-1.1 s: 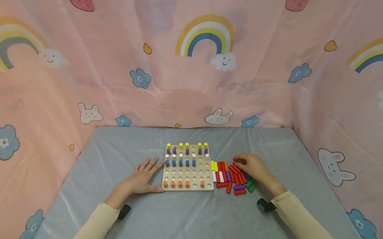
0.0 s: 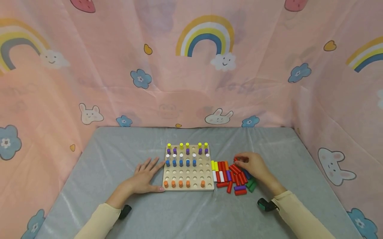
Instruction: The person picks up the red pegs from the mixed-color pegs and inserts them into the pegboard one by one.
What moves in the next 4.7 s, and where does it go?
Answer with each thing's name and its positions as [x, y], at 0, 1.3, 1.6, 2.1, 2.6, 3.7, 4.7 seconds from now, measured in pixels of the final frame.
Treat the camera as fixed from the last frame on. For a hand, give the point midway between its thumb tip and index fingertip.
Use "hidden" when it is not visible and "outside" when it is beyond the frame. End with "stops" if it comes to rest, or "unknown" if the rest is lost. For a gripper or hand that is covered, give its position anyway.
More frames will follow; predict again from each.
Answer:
red wooden peg: [238, 159] [223, 156] [219, 157] [214, 158] [206, 161] [194, 164] [186, 166]
right hand: [240, 160] [226, 157] [222, 158] [216, 159] [209, 162] [197, 166] [189, 167]

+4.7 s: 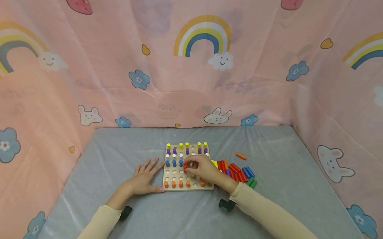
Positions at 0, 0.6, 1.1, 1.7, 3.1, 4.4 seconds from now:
red wooden peg: [186, 166] [180, 166] [175, 167] [169, 167] [167, 168] [167, 169]
right hand: [189, 167] [184, 167] [179, 168] [174, 168] stops

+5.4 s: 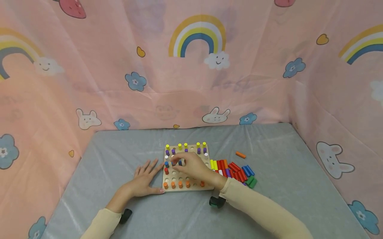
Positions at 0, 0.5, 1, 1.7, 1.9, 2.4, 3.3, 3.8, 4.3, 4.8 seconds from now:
right hand: [177, 164] [188, 163] [200, 162] [222, 160] [226, 159] [233, 159] [237, 161] stops

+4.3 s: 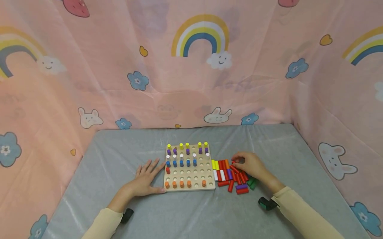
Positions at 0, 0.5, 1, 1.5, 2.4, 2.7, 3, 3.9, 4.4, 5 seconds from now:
red wooden peg: [235, 162] [236, 160] [235, 158] [233, 156] [226, 155] [223, 156] [221, 156] [215, 157] [211, 158] [207, 159]
right hand: [237, 162] [237, 162] [237, 159] [235, 157] [228, 157] [225, 156] [224, 157] [218, 158] [214, 158] [210, 159]

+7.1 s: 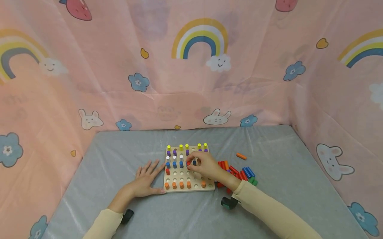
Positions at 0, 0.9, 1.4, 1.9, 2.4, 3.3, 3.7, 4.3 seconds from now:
red wooden peg: [189, 163] [184, 164] [181, 165] [178, 166] [176, 168] stops
right hand: [192, 164] [187, 165] [184, 166] [182, 167] [179, 168] stops

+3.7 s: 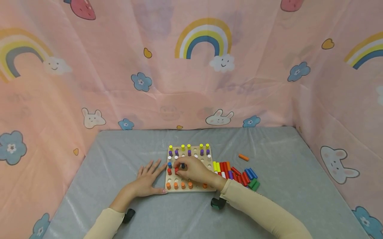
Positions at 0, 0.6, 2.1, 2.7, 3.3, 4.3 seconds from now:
right hand: [180, 170] [180, 170] [185, 165] [196, 161] [208, 156] [227, 157]

